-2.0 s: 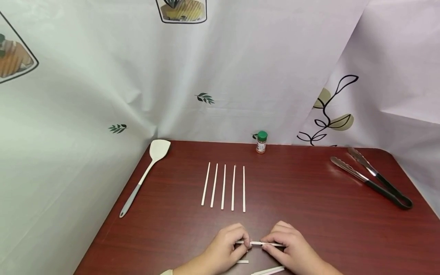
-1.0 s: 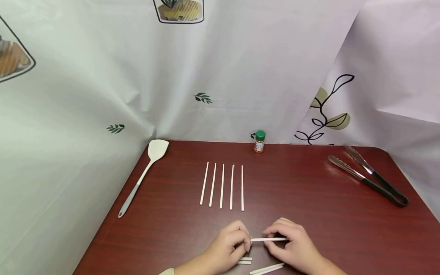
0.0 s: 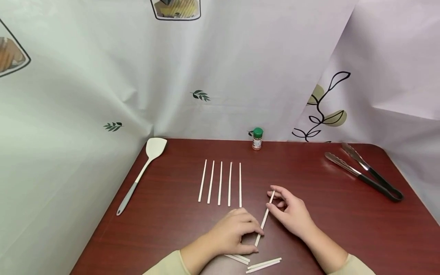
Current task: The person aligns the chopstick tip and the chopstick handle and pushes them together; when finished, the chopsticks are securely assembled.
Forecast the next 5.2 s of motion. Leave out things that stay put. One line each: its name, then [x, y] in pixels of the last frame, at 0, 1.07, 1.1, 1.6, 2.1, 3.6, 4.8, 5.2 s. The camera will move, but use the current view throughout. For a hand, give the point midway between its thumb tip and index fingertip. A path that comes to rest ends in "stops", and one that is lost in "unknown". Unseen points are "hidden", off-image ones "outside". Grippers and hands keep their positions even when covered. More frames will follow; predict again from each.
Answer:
white chopstick: [265, 218] [254, 196] [254, 195] [250, 189] [249, 187] stops
white chopstick tip: [264, 263] [264, 263] [264, 263] [264, 263] [264, 263] [264, 263] [277, 265] [279, 266]
left hand: [259, 247] [255, 219] [255, 218] [251, 212] [249, 209] [241, 242] [236, 264] [242, 262]
right hand: [266, 198] [249, 182] [249, 182] [247, 187] [246, 187] [274, 196] [268, 274] [269, 274]

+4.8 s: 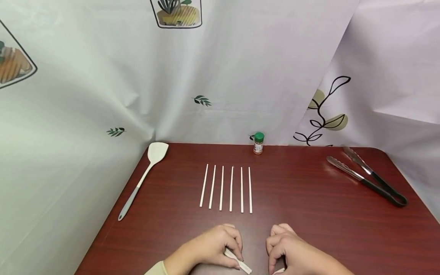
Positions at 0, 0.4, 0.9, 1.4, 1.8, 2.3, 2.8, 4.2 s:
white chopstick handle: [239, 261] [245, 260] [242, 260] [243, 253] [243, 244] [244, 239] [243, 235] [247, 233]
white chopstick tip: [279, 270] [281, 272] [276, 272] [265, 258] [258, 242] [259, 240] [258, 235] [262, 231]
left hand: [238, 269] [244, 267] [238, 266] [242, 259] [243, 249] [243, 244] [245, 238] [246, 237]
right hand: outside outside outside [265, 264] [256, 249] [258, 244] [257, 238] [257, 237]

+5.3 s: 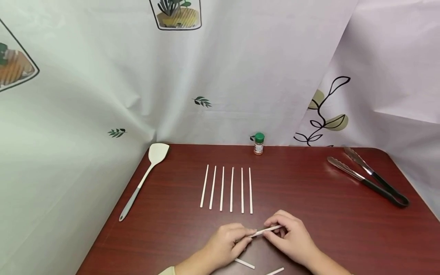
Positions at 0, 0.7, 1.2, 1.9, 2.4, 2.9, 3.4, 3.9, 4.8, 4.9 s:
white chopstick handle: [252, 236] [266, 238] [270, 232] [271, 220] [266, 212] [262, 205] stops
white chopstick tip: [270, 228] [275, 208] [273, 203] [268, 192] [264, 187] [261, 183] stops
left hand: [253, 240] [265, 253] [271, 245] [272, 230] [267, 222] [263, 218] [261, 214] [261, 212] [246, 232] [245, 237]
right hand: [262, 234] [276, 202] [274, 193] [265, 190] [262, 192] [259, 194] [260, 196] [260, 195] [262, 229] [261, 240]

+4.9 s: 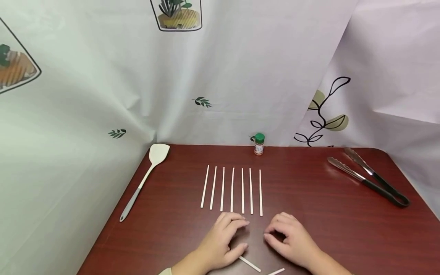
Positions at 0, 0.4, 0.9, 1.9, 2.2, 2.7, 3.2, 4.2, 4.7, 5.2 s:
white chopstick handle: [249, 264] [249, 264] [248, 258] [246, 240] [245, 237] [247, 241] [248, 245] [247, 242] [249, 241] [255, 237]
white chopstick tip: [276, 272] [276, 272] [274, 265] [263, 247] [266, 239] [270, 243] [269, 247] [271, 244] [272, 242] [280, 231]
left hand: [246, 238] [250, 263] [248, 264] [245, 244] [243, 243] [245, 246] [247, 248] [247, 248] [249, 246] [251, 245]
right hand: [262, 240] outside outside [259, 251] [259, 244] [260, 248] [257, 250] [258, 250] [258, 249] [269, 232]

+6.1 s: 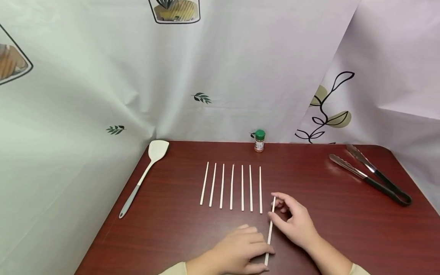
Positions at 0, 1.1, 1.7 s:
white chopstick handle: [268, 249] [279, 218] [274, 207]
white chopstick tip: [273, 213] [276, 192] [272, 183]
left hand: [270, 266] [280, 226] [276, 217]
right hand: [269, 207] [273, 186] [272, 188]

